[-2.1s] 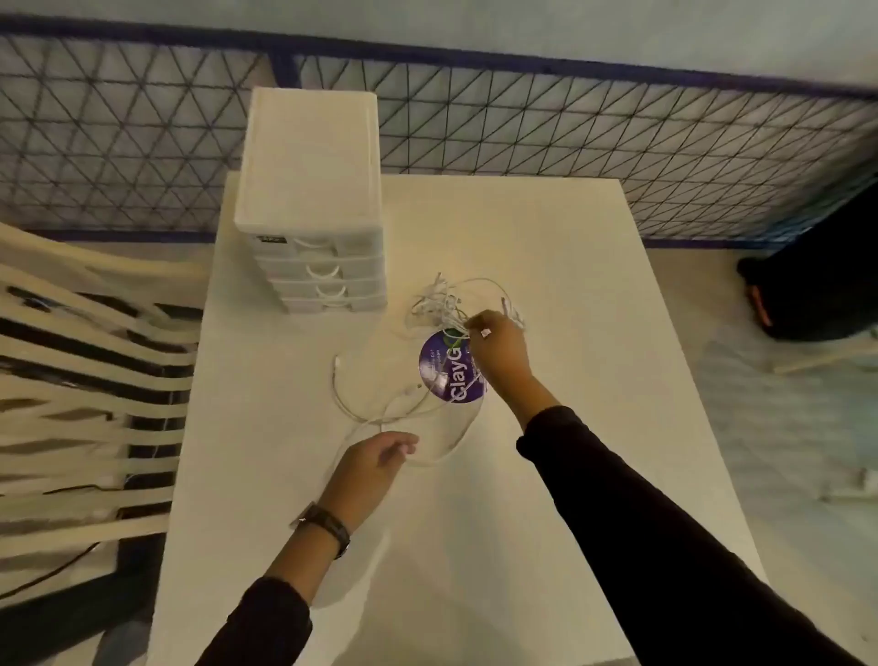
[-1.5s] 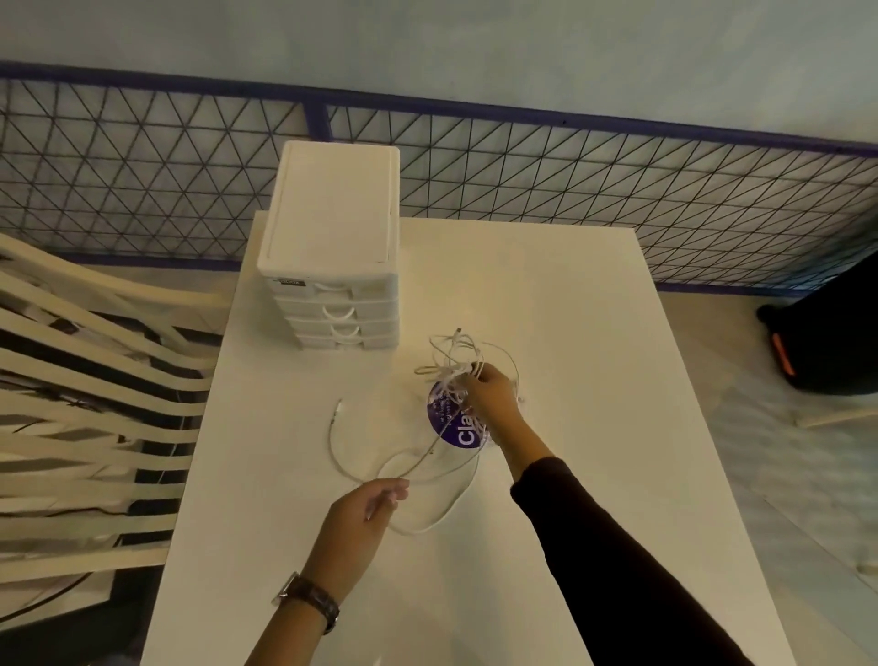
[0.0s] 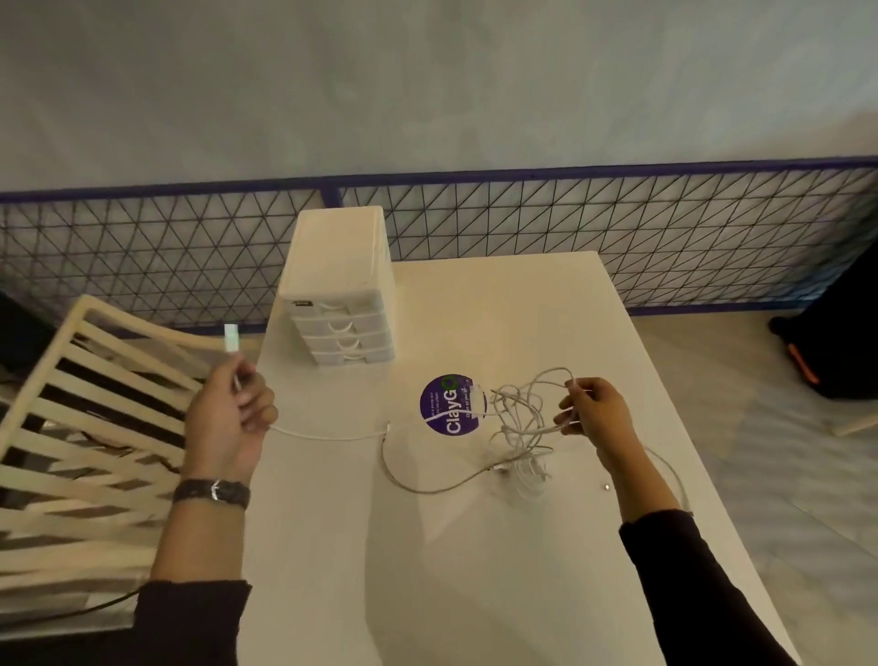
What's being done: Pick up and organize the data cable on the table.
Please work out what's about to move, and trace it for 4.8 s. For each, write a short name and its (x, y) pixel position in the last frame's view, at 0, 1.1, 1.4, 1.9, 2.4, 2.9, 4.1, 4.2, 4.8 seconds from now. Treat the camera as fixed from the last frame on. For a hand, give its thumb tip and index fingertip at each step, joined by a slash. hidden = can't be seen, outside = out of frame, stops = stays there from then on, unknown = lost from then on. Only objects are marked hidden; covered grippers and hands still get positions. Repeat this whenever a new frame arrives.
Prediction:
bunch of white data cables: (510, 428) (486, 437) (492, 433) (491, 431) (501, 431) (501, 409) (472, 458) (466, 458) (456, 461)
left hand: (239, 350)/(248, 370) (259, 433)/(283, 430) (275, 424)/(297, 421) (321, 417)/(343, 425) (327, 426)/(352, 434) (373, 269)/(410, 264) (369, 336)/(386, 340) (341, 347)/(359, 348) (292, 369)/(309, 363)
right hand: (571, 387)/(568, 387) (511, 426)/(521, 422) (560, 429)/(562, 410) (485, 466)/(474, 459) (486, 469)/(477, 470) (548, 266)/(585, 269) (424, 509)/(419, 498) (439, 538)/(426, 528) (439, 539)/(434, 536)

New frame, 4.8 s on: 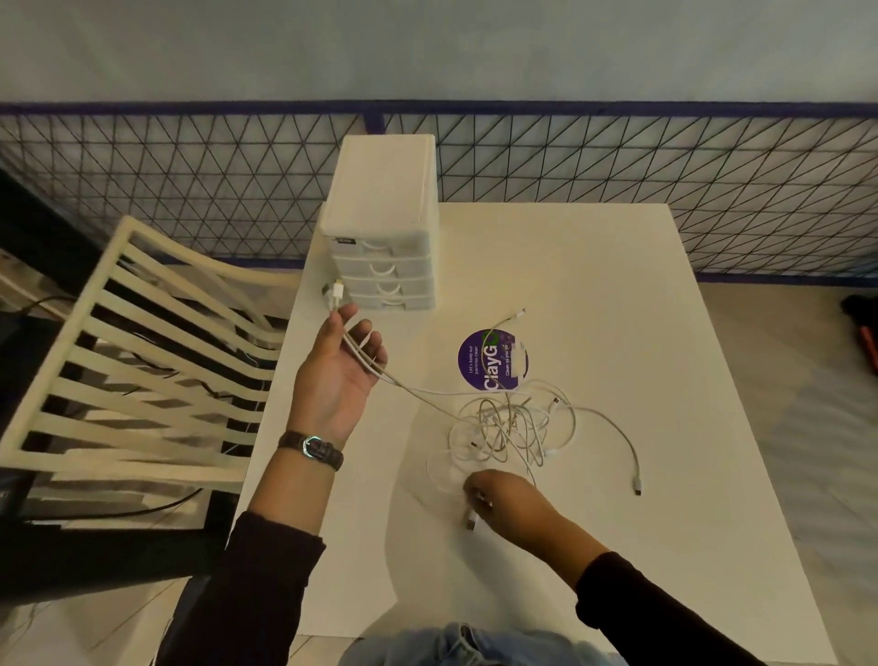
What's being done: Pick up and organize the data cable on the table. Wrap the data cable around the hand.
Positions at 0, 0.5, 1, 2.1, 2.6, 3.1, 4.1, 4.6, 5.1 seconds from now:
bunch of white data cables: (501, 423) (526, 349) (527, 320) (504, 391) (529, 396) (532, 404) (513, 371) (507, 381) (511, 388)
left hand: (337, 311)/(356, 307) (507, 191)/(540, 185) (516, 103)/(544, 74) (574, 258)/(590, 266) (522, 360)/(523, 352) (541, 439)/(534, 435) unknown
right hand: (473, 494)/(467, 490) (707, 118)/(660, 143) (646, 75)/(614, 93) (585, 200)/(540, 218) (694, 199)/(667, 188) (677, 288)/(664, 278) (759, 288)/(743, 295) (591, 270)/(556, 271) (556, 292)/(518, 291)

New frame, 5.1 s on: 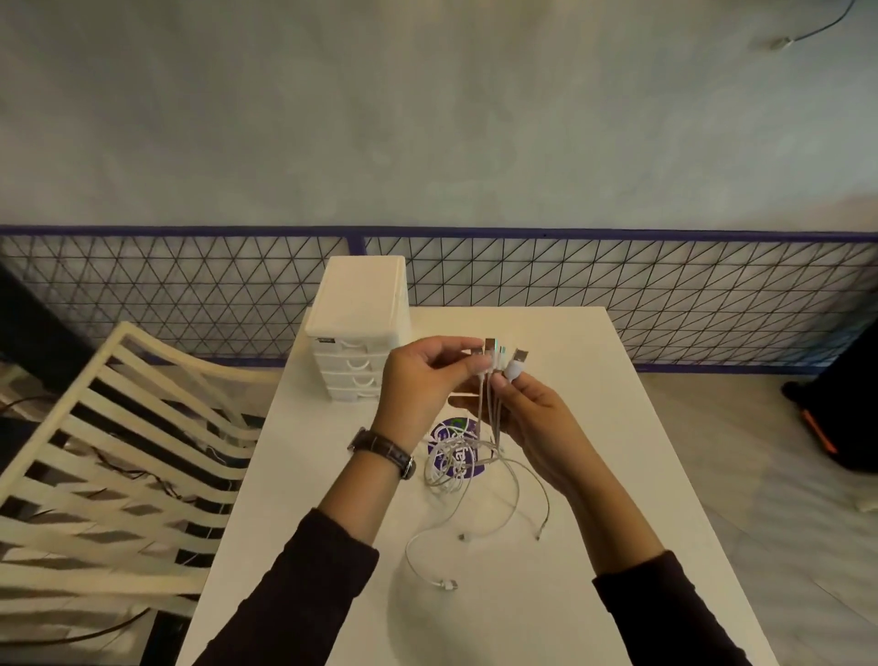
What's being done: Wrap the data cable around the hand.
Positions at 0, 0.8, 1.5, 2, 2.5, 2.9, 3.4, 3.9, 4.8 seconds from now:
bunch of white data cables: (460, 456) (469, 466) (493, 464) (485, 446) (495, 457) (493, 493) (492, 496) (510, 466) (481, 419)
left hand: (486, 359)/(485, 341) (422, 579)/(447, 560) (474, 460)/(486, 457) (499, 445)/(497, 428) (508, 453)/(486, 431) (528, 449)/(538, 439) (556, 419)/(568, 421) (529, 427)/(551, 398) (460, 472)/(427, 433)
right hand: (491, 375)/(462, 375) (581, 447)/(561, 445) (571, 441)/(545, 435) (514, 434)/(495, 430) (508, 435)/(490, 445) (489, 472)/(474, 490) (495, 448)/(470, 473) (488, 400)/(472, 406) (498, 233)/(485, 256)

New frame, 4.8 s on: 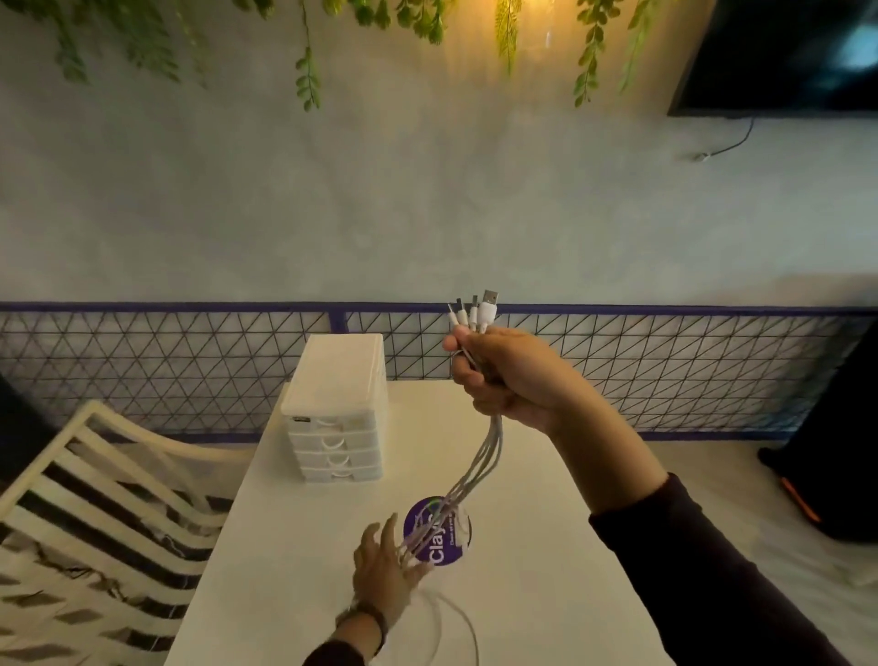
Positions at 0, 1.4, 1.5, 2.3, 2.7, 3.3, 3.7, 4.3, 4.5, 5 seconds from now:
bunch of white data cables: (453, 501) (422, 502) (419, 505) (422, 511) (424, 511) (425, 510) (421, 521) (421, 528) (428, 520) (444, 551)
left hand: (435, 559)/(402, 515) (399, 437)/(396, 491) (402, 438)/(417, 489) (396, 468)/(410, 481) (408, 484)/(420, 450) (362, 446)/(430, 474) (398, 466)/(414, 490) (408, 504)/(401, 448) (360, 496)/(334, 494) (457, 422)/(454, 375)
right hand: (459, 328)/(447, 350) (441, 453)/(432, 476) (438, 461)/(433, 483) (480, 461)/(484, 479) (470, 467)/(474, 485) (469, 467)/(479, 485) (466, 484)/(469, 503) (470, 471)/(472, 496) (500, 433)/(487, 452) (437, 452)/(415, 484)

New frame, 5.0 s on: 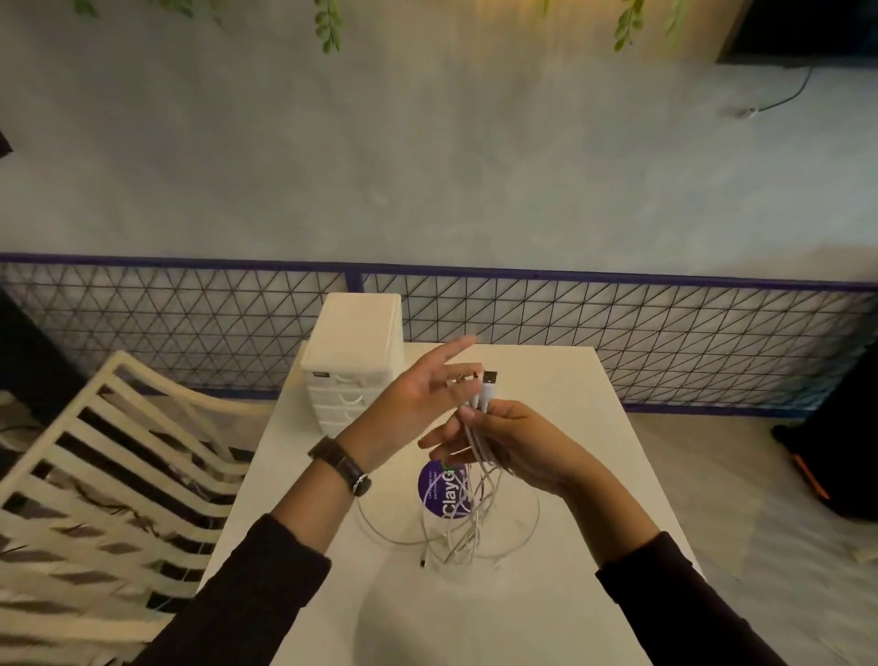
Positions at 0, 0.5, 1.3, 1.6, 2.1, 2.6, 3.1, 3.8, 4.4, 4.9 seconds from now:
bunch of white data cables: (464, 501) (454, 514) (442, 525) (433, 533) (438, 539) (429, 550) (428, 556) (473, 539) (491, 524) (452, 534)
left hand: (481, 378)/(478, 332) (490, 392)/(500, 360) (463, 387)/(473, 381) (437, 364)/(450, 362) (388, 374)/(431, 395) (422, 402)/(475, 427) (377, 371)/(428, 362) (354, 328)/(405, 318) (318, 332)/(363, 331) (433, 385)/(486, 415)
right hand: (458, 407)/(436, 438) (447, 415)/(430, 448) (425, 448)/(403, 464) (421, 461)/(405, 485) (431, 459)/(425, 486) (406, 477)/(398, 507) (411, 473)/(406, 509) (458, 460)/(461, 498) (466, 437)/(482, 465) (430, 433)/(445, 460)

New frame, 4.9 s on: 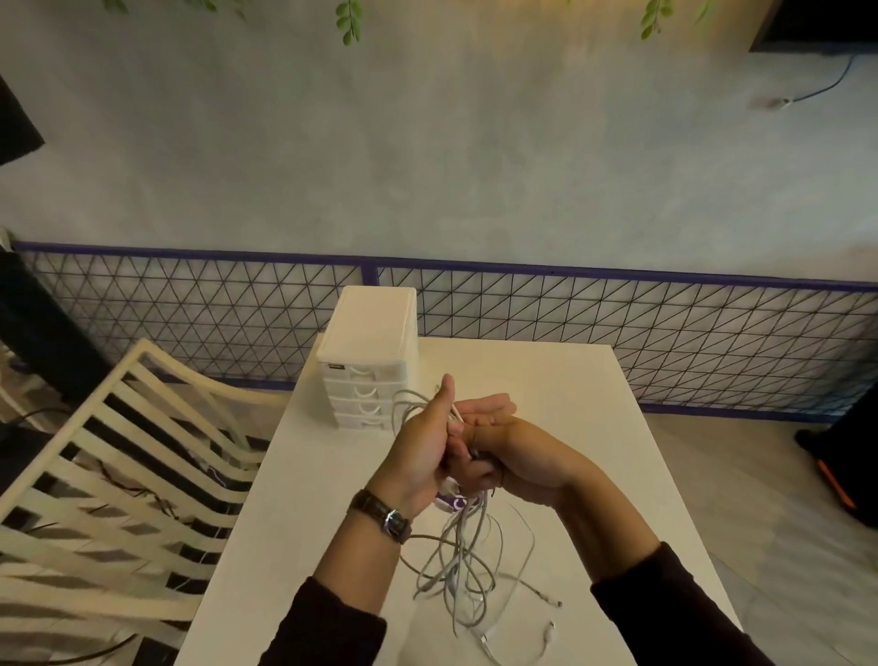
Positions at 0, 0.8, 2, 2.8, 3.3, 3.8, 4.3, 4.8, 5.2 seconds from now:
bunch of white data cables: (464, 529) (454, 528) (460, 491) (442, 473) (448, 464) (445, 465) (438, 477) (435, 460) (459, 490)
left hand: (448, 380)/(500, 411) (409, 360)/(468, 385) (330, 373)/(305, 386) (324, 365)/(306, 379) (372, 379)/(361, 391) (372, 378)/(360, 389) (280, 383)/(277, 393) (267, 396)/(252, 412) (307, 402)/(293, 410)
right hand: (444, 427)/(459, 455) (443, 439)/(426, 458) (484, 505)/(478, 502) (487, 469)/(509, 466) (449, 482)/(476, 481) (433, 491)/(457, 474) (495, 486)/(476, 471) (511, 472)/(517, 463) (523, 465)/(524, 425)

